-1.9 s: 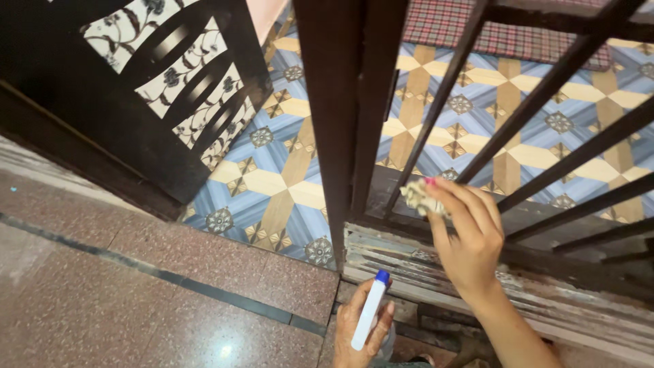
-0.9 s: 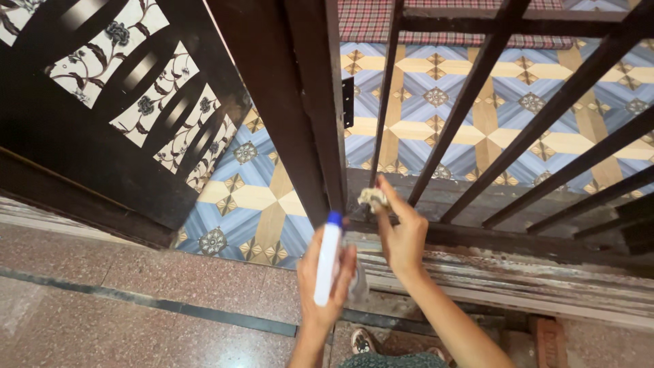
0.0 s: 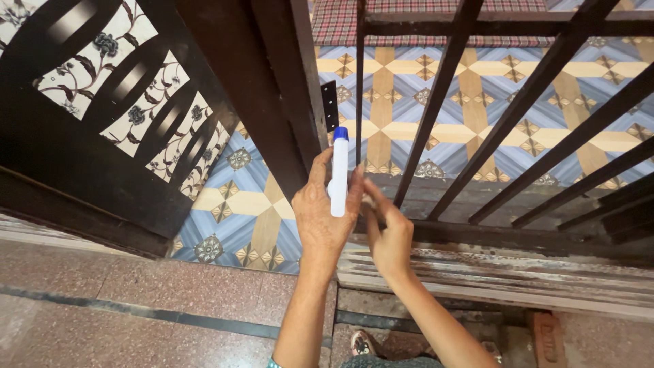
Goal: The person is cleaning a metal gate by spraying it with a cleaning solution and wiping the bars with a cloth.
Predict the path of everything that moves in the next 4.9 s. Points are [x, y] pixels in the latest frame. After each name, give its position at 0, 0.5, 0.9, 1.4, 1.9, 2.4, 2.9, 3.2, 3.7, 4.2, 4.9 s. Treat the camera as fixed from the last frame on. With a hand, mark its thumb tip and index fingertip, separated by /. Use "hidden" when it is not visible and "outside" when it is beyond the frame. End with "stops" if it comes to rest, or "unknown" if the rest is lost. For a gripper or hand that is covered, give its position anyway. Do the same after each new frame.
clear spray bottle with white head and blue nozzle: [339, 189] [346, 184] [340, 189] [334, 209] [324, 225] [336, 231] [360, 201] [367, 182] [370, 171] [381, 165] [383, 167]
crumpled cream cloth with pink and green print: [367, 202] [369, 192] [369, 192] [367, 160] [360, 194] [410, 203] [411, 167] [400, 179] [393, 187] [392, 202] [404, 180]
left hand: [361, 168]/[334, 148] [363, 167]/[338, 142] [363, 173]/[342, 151] [354, 187]/[336, 170] [335, 200]/[322, 185] [354, 209]/[341, 192] [384, 177]/[365, 154] [388, 153]/[371, 133] [405, 155]/[381, 127] [409, 149]/[377, 122] [411, 149]/[379, 125]
right hand: [368, 210]/[371, 181] [373, 198]/[370, 171] [370, 200]/[374, 169] [363, 168]/[381, 130] [356, 203]/[363, 173] [404, 218]/[418, 188] [397, 172]/[408, 148] [384, 185]/[397, 164] [377, 199]/[385, 178] [378, 211]/[388, 194] [399, 189]/[397, 161]

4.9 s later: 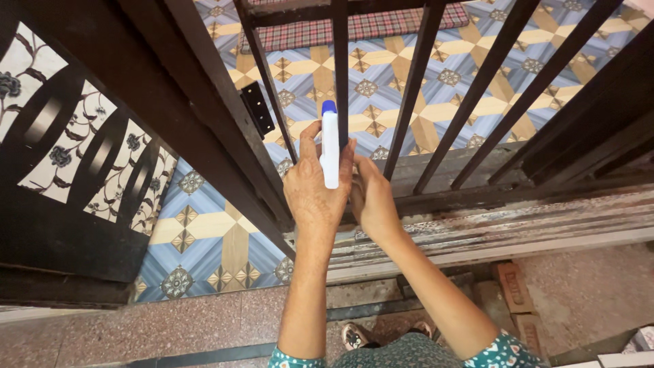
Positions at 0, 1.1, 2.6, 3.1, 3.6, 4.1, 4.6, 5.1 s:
clear spray bottle with white head and blue nozzle: [331, 164] [330, 168] [331, 163] [335, 163] [337, 165] [326, 162] [337, 152] [342, 154]
crumpled cream cloth with pink and green print: [356, 172] [371, 204] [411, 112] [444, 106] [425, 61] [423, 60] [424, 67] [409, 116]
left hand: [352, 141]/[319, 124] [349, 146]/[317, 131] [353, 141]/[320, 122] [356, 142]/[324, 122] [357, 144]/[326, 128] [353, 135]/[318, 116] [361, 121]/[327, 103] [362, 120]/[328, 106]
right hand: [353, 181]/[345, 154] [385, 208]/[366, 184] [408, 114]/[412, 96] [438, 109]/[445, 85] [437, 57]/[417, 56] [441, 50]/[411, 65] [453, 38]/[416, 77] [430, 95]/[403, 123]

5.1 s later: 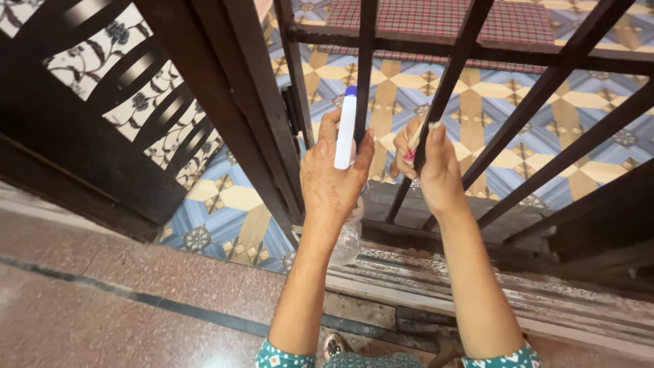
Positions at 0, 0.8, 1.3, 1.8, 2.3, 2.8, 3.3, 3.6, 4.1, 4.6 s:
clear spray bottle with white head and blue nozzle: [345, 158] [345, 158] [317, 185] [298, 193] [289, 203] [284, 200] [322, 204] [383, 202] [392, 190] [381, 205]
crumpled cream cloth with pink and green print: [418, 141] [397, 148] [382, 127] [365, 157] [363, 96] [340, 167] [535, 109] [529, 119] [481, 176] [513, 189]
left hand: [372, 132]/[346, 111] [371, 128]/[346, 113] [338, 156]/[313, 142] [315, 160]/[301, 147] [308, 177]/[298, 163] [304, 174]/[294, 159] [346, 184]/[340, 164] [412, 187]/[399, 159] [429, 194]/[383, 147] [406, 198]/[379, 158]
right hand: [441, 126]/[412, 147] [401, 158]/[408, 124] [377, 134]/[379, 113] [363, 161]/[363, 142] [369, 106]/[349, 78] [354, 169]/[345, 145] [486, 134]/[482, 122] [509, 112]/[518, 100] [472, 198]/[483, 166] [527, 196]/[522, 162]

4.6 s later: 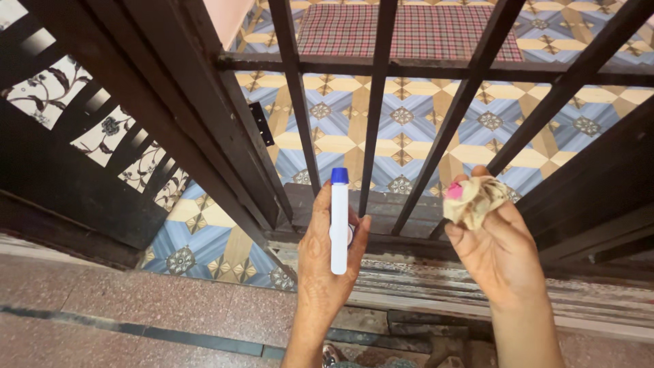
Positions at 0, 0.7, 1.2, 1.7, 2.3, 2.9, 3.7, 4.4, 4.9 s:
clear spray bottle with white head and blue nozzle: [340, 229] [346, 205] [348, 208] [369, 211] [391, 199] [393, 199] [384, 201] stops
crumpled cream cloth with pink and green print: [473, 200] [466, 164] [474, 112] [466, 121] [441, 168] [449, 208] [427, 168] [461, 137] [541, 161]
left hand: [366, 219]/[335, 181] [375, 184]/[340, 158] [372, 190]/[348, 160] [393, 200]/[387, 169] [402, 197]/[404, 160] [401, 201]/[401, 161] [389, 213]/[395, 164] [387, 211]/[396, 168] [387, 214]/[394, 170]
right hand: [487, 207]/[480, 173] [457, 184]/[476, 169] [491, 121]/[487, 98] [458, 128]/[457, 115] [432, 172]/[431, 165] [447, 214]/[454, 188] [441, 192]/[426, 155] [457, 152]/[446, 131] [550, 192]/[543, 161]

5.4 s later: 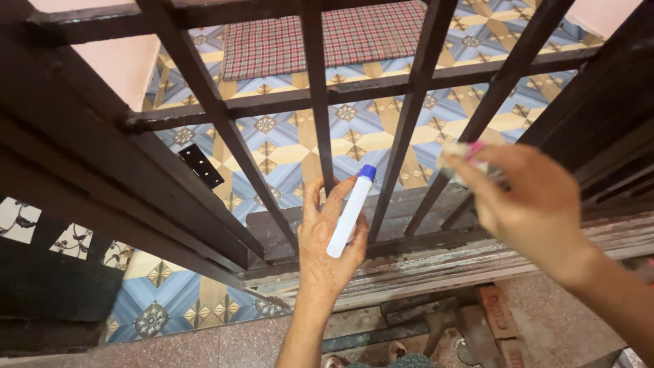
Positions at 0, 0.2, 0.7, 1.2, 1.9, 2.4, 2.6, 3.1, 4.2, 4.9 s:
clear spray bottle with white head and blue nozzle: [348, 219] [345, 217] [345, 219] [339, 219] [338, 230] [367, 240] [377, 220] [387, 209] [381, 216] [378, 214]
crumpled cream cloth with pink and green print: [462, 160] [436, 189] [478, 104] [425, 201] [475, 142] [431, 204] [441, 184] [456, 136] [485, 201] [514, 98]
left hand: [356, 216]/[358, 181] [355, 212]/[350, 181] [354, 213]/[349, 179] [349, 207]/[345, 179] [348, 212]/[336, 186] [391, 212]/[368, 188] [399, 206]/[384, 180] [406, 188]/[393, 168] [391, 182]/[376, 169] [388, 182]/[373, 167]
right hand: [481, 186]/[450, 168] [464, 208]/[430, 189] [487, 146]/[486, 95] [434, 232]/[423, 209] [469, 146]/[482, 117] [427, 209]/[426, 185] [435, 187]/[437, 163] [443, 141]/[444, 124] [479, 212]/[484, 180] [489, 98]/[492, 93]

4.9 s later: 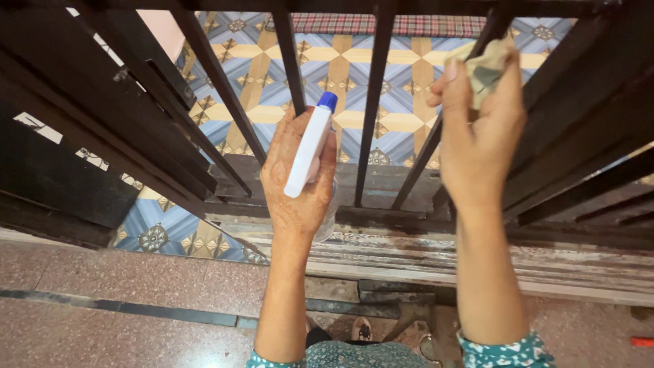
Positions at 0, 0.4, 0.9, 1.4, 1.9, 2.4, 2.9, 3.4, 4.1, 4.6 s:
clear spray bottle with white head and blue nozzle: [314, 166] [314, 168] [315, 172] [313, 165] [300, 158] [291, 155] [291, 157] [297, 169] stops
crumpled cream cloth with pink and green print: [482, 70] [443, 131] [437, 154] [435, 151] [472, 68] [413, 152] [400, 183] [430, 197] [497, 66] [442, 155]
left hand: [331, 135]/[318, 115] [332, 138]/[319, 120] [335, 140]/[322, 121] [334, 135]/[323, 115] [320, 137]/[311, 115] [313, 137]/[308, 115] [314, 140]/[310, 116] [319, 167]/[321, 141] [317, 160]/[316, 138] [317, 159]/[317, 135]
right hand: [455, 64]/[461, 60] [425, 126]/[435, 122] [420, 147]/[429, 143] [420, 146]/[429, 137] [452, 56]/[466, 53] [403, 145]/[412, 139] [390, 178]/[397, 177] [431, 209]/[432, 183] [492, 109]/[496, 58] [457, 190]/[447, 155]

